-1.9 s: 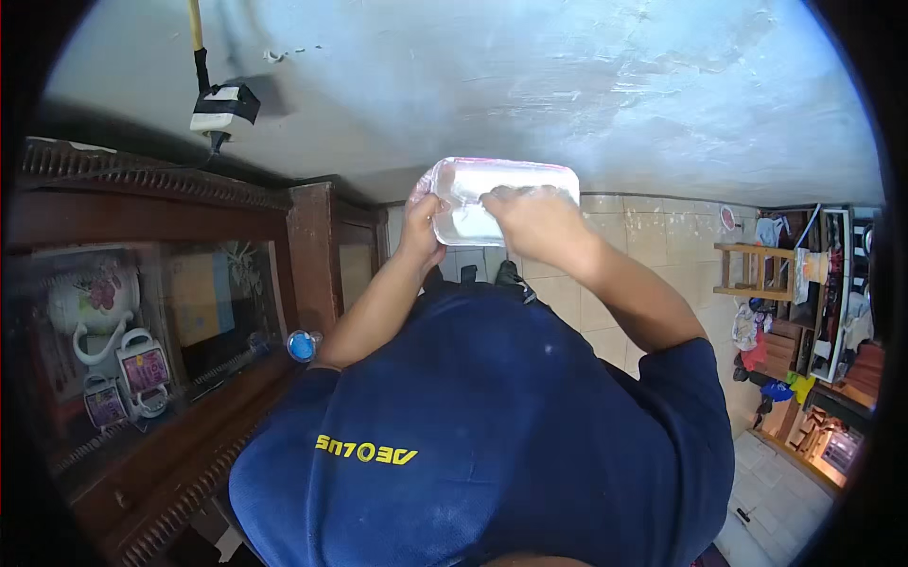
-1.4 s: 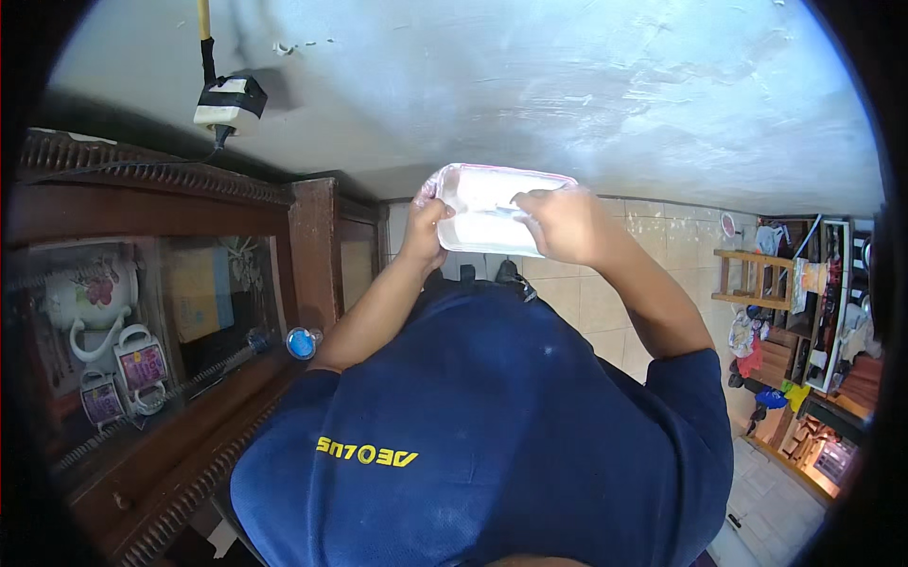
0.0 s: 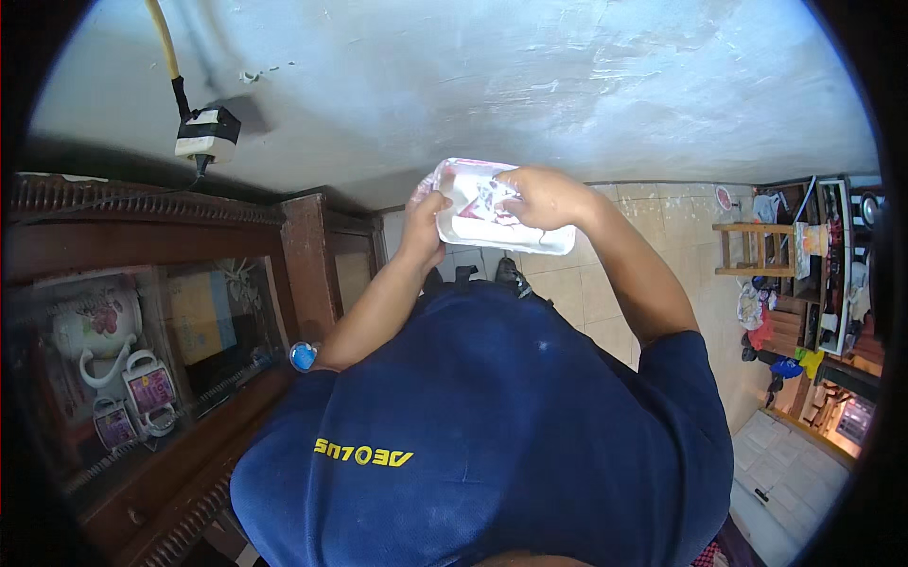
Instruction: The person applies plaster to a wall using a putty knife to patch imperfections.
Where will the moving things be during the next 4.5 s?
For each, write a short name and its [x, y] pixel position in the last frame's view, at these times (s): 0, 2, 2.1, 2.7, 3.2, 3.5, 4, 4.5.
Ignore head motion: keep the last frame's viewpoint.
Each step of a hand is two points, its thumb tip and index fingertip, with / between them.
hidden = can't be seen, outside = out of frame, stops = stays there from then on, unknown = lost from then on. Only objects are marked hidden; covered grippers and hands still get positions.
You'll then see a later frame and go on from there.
pink rectangular plastic plaster tray: [502, 207] [562, 183] [566, 184] [580, 169] [568, 156] [568, 151] [540, 174] [516, 176]
red plastic putty knife: [485, 198] [569, 195] [569, 204] [643, 158] [655, 133] [678, 110] outside [619, 32]
left hand: [444, 200]/[454, 174] [505, 178]/[514, 152] [510, 179]/[518, 152] [534, 173]/[536, 144] [514, 162]/[519, 136] [506, 153]/[519, 130] [479, 180]/[491, 153] [455, 181]/[469, 155]
right hand: [508, 202]/[505, 188] [609, 198]/[604, 190] [608, 208]/[602, 201] [662, 162]/[652, 157] [678, 147]/[667, 130] [699, 132]/[694, 115] [679, 24]/outside [618, 72]/[620, 58]

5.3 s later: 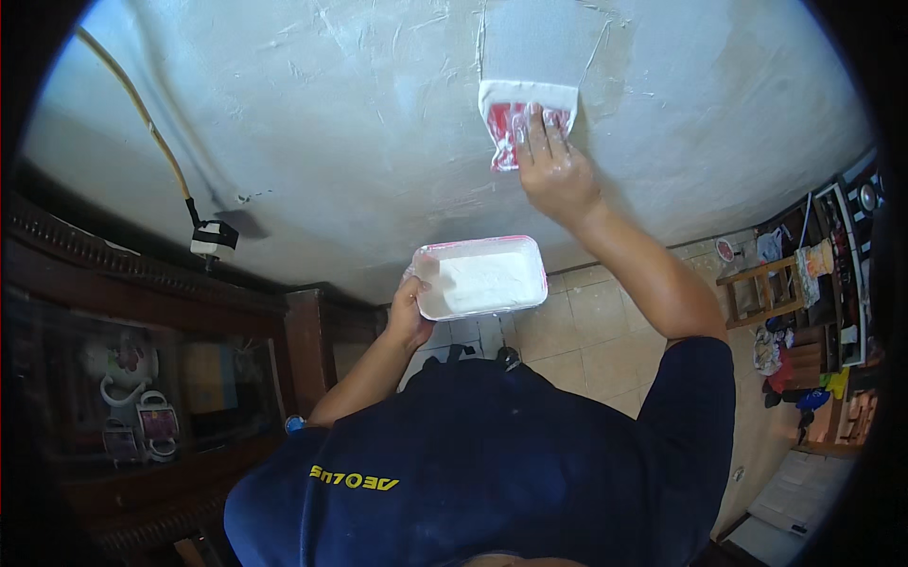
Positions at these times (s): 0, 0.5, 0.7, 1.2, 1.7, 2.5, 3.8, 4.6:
pink rectangular plastic plaster tray: [480, 278] [491, 280] [488, 276] [484, 277] [474, 273] [483, 244] [500, 275] [509, 276]
red plastic putty knife: [525, 118] [566, 112] [565, 42] [520, 161] [573, 156] [489, 262] [554, 275] [529, 305]
left hand: [426, 286]/[440, 260] [436, 287]/[450, 263] [434, 286]/[447, 260] [434, 289]/[444, 263] [423, 289]/[433, 265] [428, 255]/[440, 233] [451, 282]/[448, 254] [479, 279]/[466, 254]
right hand: [535, 154]/[528, 122] [600, 153]/[588, 126] [587, 94]/[578, 68] [543, 187]/[540, 172] [583, 169]/[581, 159] [527, 274]/[516, 254] [567, 270]/[571, 256] [527, 297]/[521, 292]

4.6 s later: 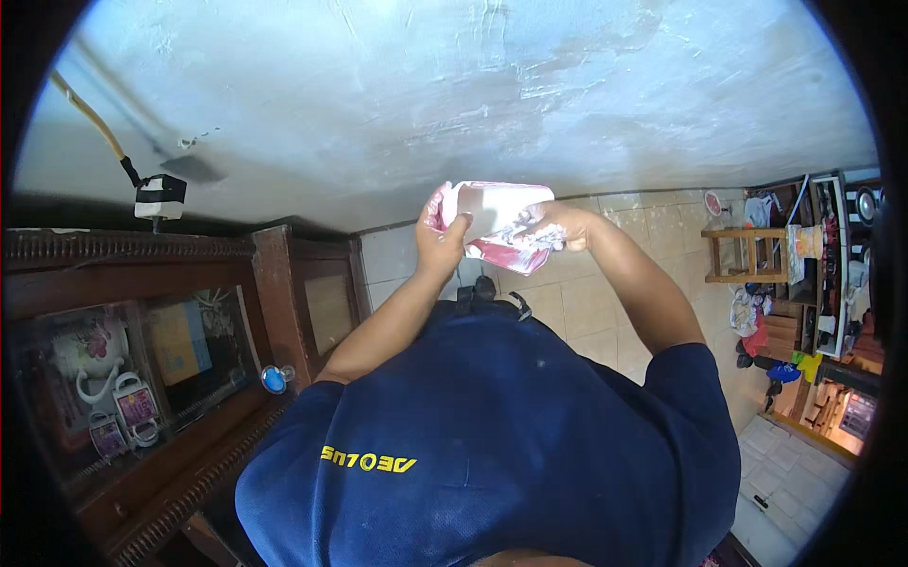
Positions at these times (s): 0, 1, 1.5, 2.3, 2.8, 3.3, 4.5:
pink rectangular plastic plaster tray: [498, 213] [478, 185] [450, 187] [464, 201] [461, 201] [464, 204] [476, 201]
red plastic putty knife: [519, 245] outside [576, 41] [548, 85] [548, 51] outside outside
left hand: [464, 215]/[449, 185] [419, 189]/[429, 163] [394, 196]/[403, 172] [409, 206]/[418, 182] [402, 207]/[415, 183] [404, 202]/[422, 184] [417, 205]/[430, 182]
right hand: [518, 237]/[510, 229] [656, 31]/[668, 6] [574, 89]/[569, 57] [577, 120]/[560, 80] [556, 83]/[545, 46] [591, 32]/outside [639, 14]/outside

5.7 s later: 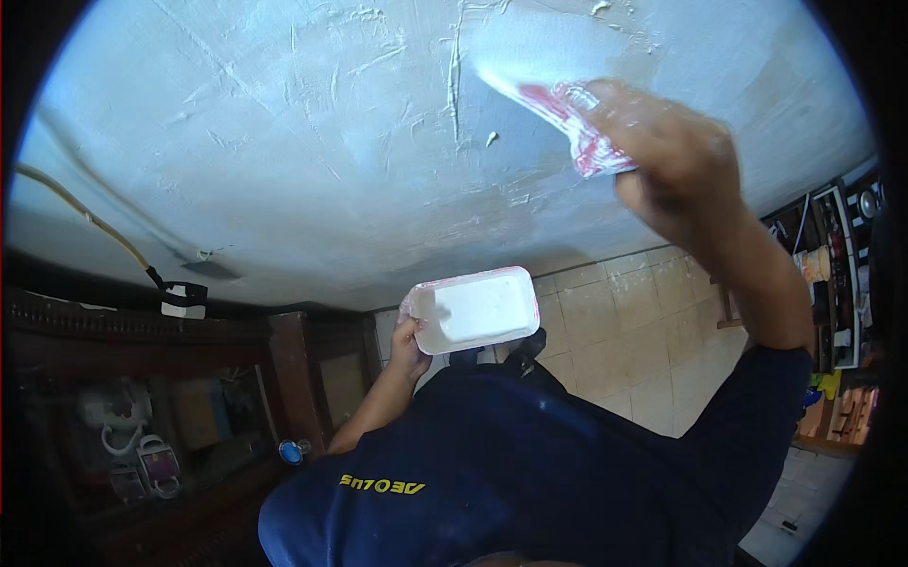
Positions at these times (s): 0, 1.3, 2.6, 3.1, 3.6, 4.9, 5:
pink rectangular plastic plaster tray: [474, 309] [473, 287] [451, 282] [462, 298] [470, 305] [480, 299] [479, 301]
red plastic putty knife: [560, 113] [532, 247] [494, 269] [462, 278] [460, 284] [486, 306] [475, 329]
left hand: [423, 322]/[433, 292] [419, 298]/[425, 269] [400, 298]/[404, 271] [412, 305]/[419, 274] [420, 310]/[433, 281] [429, 304]/[433, 266] [425, 304]/[432, 268]
right hand: [622, 137]/[581, 104] [534, 267]/[531, 257] [515, 274]/[515, 261] [483, 287]/[478, 280] [483, 295]/[478, 286] [509, 317]/[503, 307] [506, 327]/[494, 317]

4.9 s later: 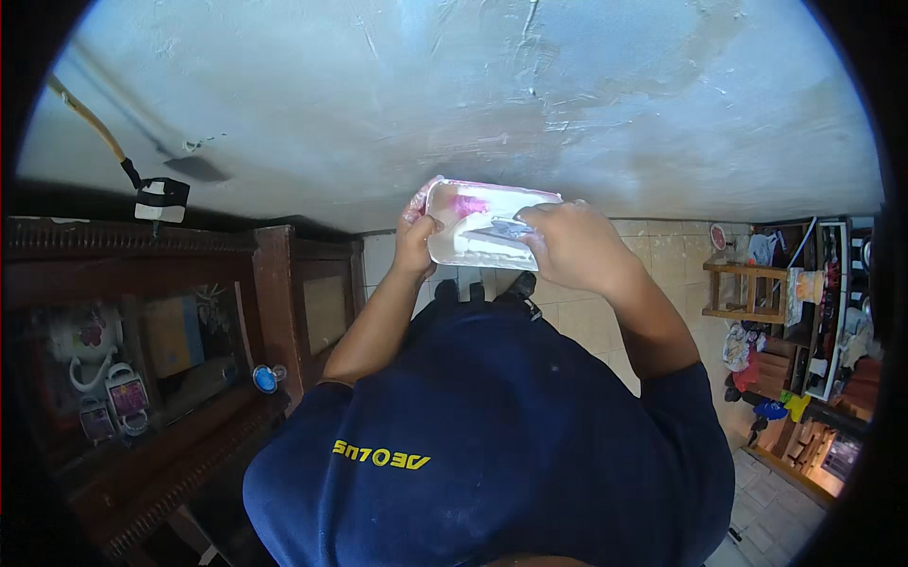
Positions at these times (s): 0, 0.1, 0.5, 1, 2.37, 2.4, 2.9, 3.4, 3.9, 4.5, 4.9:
pink rectangular plastic plaster tray: [494, 225] [492, 227] [484, 234] [481, 236] [490, 196] [491, 197] [484, 208] [479, 215] [480, 215] [482, 218] [481, 227]
red plastic putty knife: [505, 231] [489, 255] [471, 258] [490, 235] [658, 30] [647, 29] [572, 108] [623, 30] [641, 111] [569, 124] [622, 159]
left hand: [438, 223]/[447, 183] [434, 221]/[445, 184] [429, 230]/[436, 186] [426, 233]/[433, 190] [421, 204]/[442, 178] [422, 205]/[443, 180] [419, 213]/[440, 186] [418, 221]/[436, 193] [424, 225]/[440, 192] [428, 227]/[444, 196] [427, 236]/[442, 204]
right hand: [530, 247]/[523, 235] [524, 258]/[512, 244] [508, 260]/[498, 249] [522, 243]/[514, 230] [676, 100]/[675, 53] [665, 94]/[661, 47] [586, 152]/[586, 113] [636, 84]/[635, 37] [654, 157]/[657, 103] [585, 158]/[599, 127] [623, 175]/[629, 164]

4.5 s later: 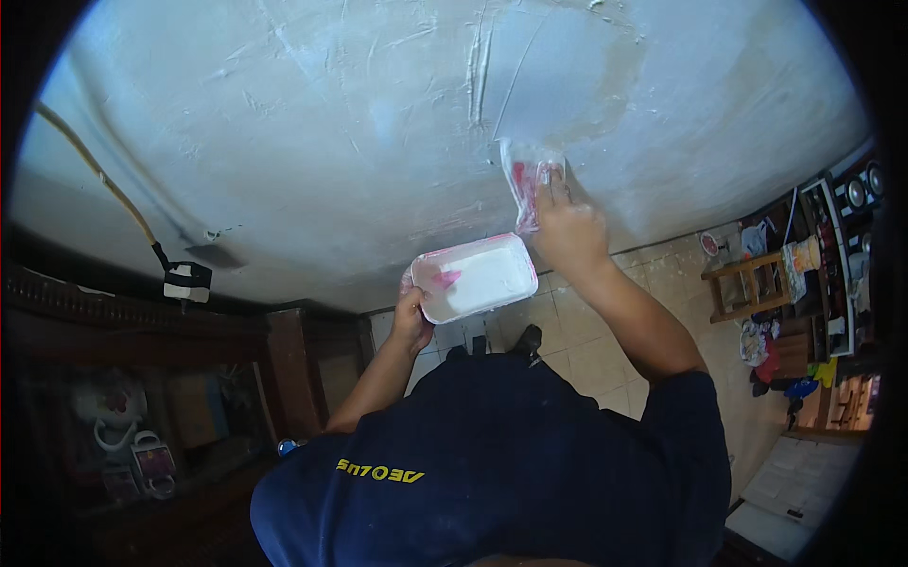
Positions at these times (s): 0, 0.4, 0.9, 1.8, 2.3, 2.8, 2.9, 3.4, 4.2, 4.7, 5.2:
pink rectangular plastic plaster tray: [474, 278] [475, 286] [467, 296] [477, 293] [470, 292] [451, 289] [452, 291] [461, 290] [454, 284] [457, 282] [437, 272]
red plastic putty knife: [531, 180] [586, 198] [565, 183] [565, 179] [581, 123] [582, 178] [587, 175] [578, 186] [559, 219] [547, 249] [516, 266]
left hand: [428, 293]/[438, 264] [428, 301]/[437, 272] [419, 319]/[427, 291] [426, 314]/[437, 286] [417, 314]/[430, 287] [397, 315]/[408, 287] [400, 317]/[408, 286] [406, 309]/[420, 283] [396, 309]/[406, 281] [405, 306]/[403, 269] [389, 300]/[393, 267]
right hand: [550, 206]/[556, 176] [588, 211]/[593, 200] [563, 184]/[568, 181] [571, 174]/[571, 175] [568, 130]/[582, 122] [592, 178]/[594, 173] [596, 166]/[599, 162] [590, 181]/[590, 177] [569, 220]/[563, 222] [548, 249]/[550, 264] [533, 281]/[522, 260]

